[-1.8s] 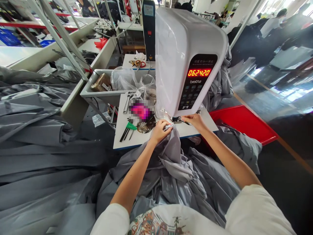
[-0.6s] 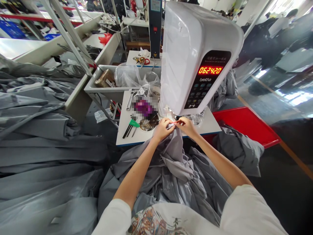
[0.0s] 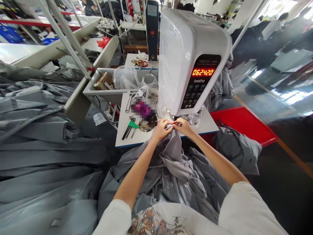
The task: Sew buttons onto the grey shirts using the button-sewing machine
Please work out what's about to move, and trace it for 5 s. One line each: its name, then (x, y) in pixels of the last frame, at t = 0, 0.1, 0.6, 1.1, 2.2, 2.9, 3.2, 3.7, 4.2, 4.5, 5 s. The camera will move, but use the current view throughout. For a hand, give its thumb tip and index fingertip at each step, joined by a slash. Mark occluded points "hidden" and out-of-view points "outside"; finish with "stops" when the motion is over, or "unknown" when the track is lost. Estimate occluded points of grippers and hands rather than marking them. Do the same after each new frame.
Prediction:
grey shirt: (172, 168) (172, 170) (170, 172) (171, 176) (171, 176) (175, 173) (175, 178) (178, 182) (176, 180) (175, 178) (175, 176)
small metal ring button: (172, 124) (172, 124) hidden hidden hidden hidden (182, 154) (192, 188) (190, 190) (190, 188) (188, 192)
left hand: (172, 127)/(172, 125) (173, 127)/(172, 125) (173, 128)/(172, 125) (173, 128)/(172, 125) (172, 128)/(168, 124) (165, 137)/(158, 143) (164, 150)/(160, 158) (160, 186)/(152, 194) (155, 182)/(150, 193) (155, 182)/(153, 192) (170, 189)/(178, 190)
right hand: (173, 126)/(172, 125) (174, 125)/(173, 123) (176, 126)/(177, 126) (177, 126)/(177, 125) (179, 125)/(178, 126) (179, 136)/(177, 139) (185, 151)/(183, 155) (198, 183)/(205, 196) (197, 185)/(205, 199) (197, 185)/(205, 198) (196, 189)/(202, 204)

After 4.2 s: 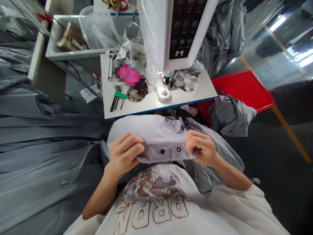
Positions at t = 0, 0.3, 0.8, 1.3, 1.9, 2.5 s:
small metal ring button: (179, 149) (178, 148) (176, 151) (175, 156) stops
left hand: (143, 145)/(138, 155) (144, 146)/(142, 154) (159, 151)/(166, 150) (166, 155)/(170, 161) (170, 156)/(170, 162) (170, 159)/(169, 164)
right hand: (186, 145)/(192, 156) (185, 145)/(192, 155) (184, 148)/(189, 160) (183, 154)/(189, 164) stops

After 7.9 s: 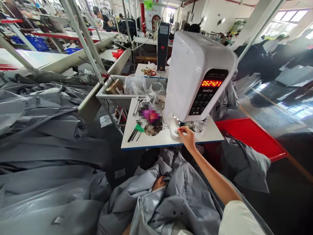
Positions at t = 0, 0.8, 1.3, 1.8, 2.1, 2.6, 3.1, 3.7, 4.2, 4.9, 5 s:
grey shirt: (176, 193) (179, 197) (180, 189) (172, 180) (174, 177) (175, 180) (175, 179) (174, 181) (176, 182) stops
left hand: (167, 183)/(167, 182) (180, 153)/(175, 158) (179, 141)/(175, 146) (174, 130)/(172, 135) (173, 130)/(171, 134) (172, 131)/(175, 129) (178, 134)/(177, 131) stops
right hand: (179, 131)/(179, 131) (178, 163)/(177, 160) (187, 143)/(186, 145) (182, 129)/(183, 131) (181, 129)/(182, 131) (182, 131)/(182, 131) (185, 137)/(183, 135) (200, 130)/(197, 131) (200, 128)/(197, 127) (199, 129)/(196, 130) (199, 129)/(196, 130)

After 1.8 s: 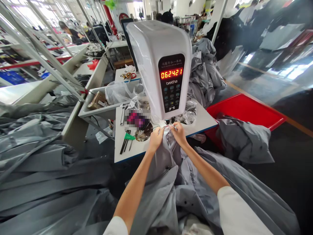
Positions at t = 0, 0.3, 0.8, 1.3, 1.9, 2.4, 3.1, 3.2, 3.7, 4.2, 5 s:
grey shirt: (171, 180) (174, 175) (175, 178) (175, 177) (175, 180) (177, 180) (177, 178) (177, 178) (178, 180) (177, 176) (177, 176)
left hand: (163, 129)/(163, 134) (162, 128)/(162, 133) (162, 130)/(165, 127) (168, 131)/(167, 129) stops
right hand: (171, 125)/(173, 127) (170, 125)/(172, 127) (172, 127)/(172, 127) (176, 132)/(174, 131) (191, 120)/(189, 122) stops

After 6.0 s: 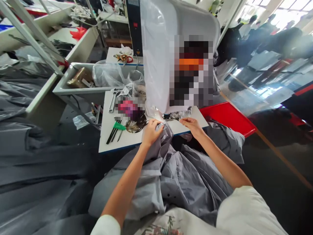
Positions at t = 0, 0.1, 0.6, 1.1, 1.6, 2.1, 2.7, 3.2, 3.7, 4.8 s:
grey shirt: (166, 176) (164, 175) (164, 173) (160, 174) (159, 172) (160, 174) (160, 174) (160, 175) (161, 175) hidden
right hand: (179, 121)/(179, 122) (172, 124)/(172, 124) (163, 123)/(163, 123) (165, 129)/(160, 124) (167, 129)/(161, 125) (163, 124)/(162, 123) (165, 124)/(164, 123) (164, 122)/(162, 123) (164, 128)/(160, 125) (134, 123)/(133, 114)

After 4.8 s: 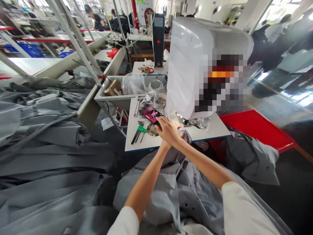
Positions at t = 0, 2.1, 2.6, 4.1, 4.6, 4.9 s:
right hand: (157, 126)/(156, 118) (175, 136)/(174, 135) (185, 131)/(184, 132) (210, 117)/(207, 115) (193, 118)/(191, 118) (194, 117)/(193, 117)

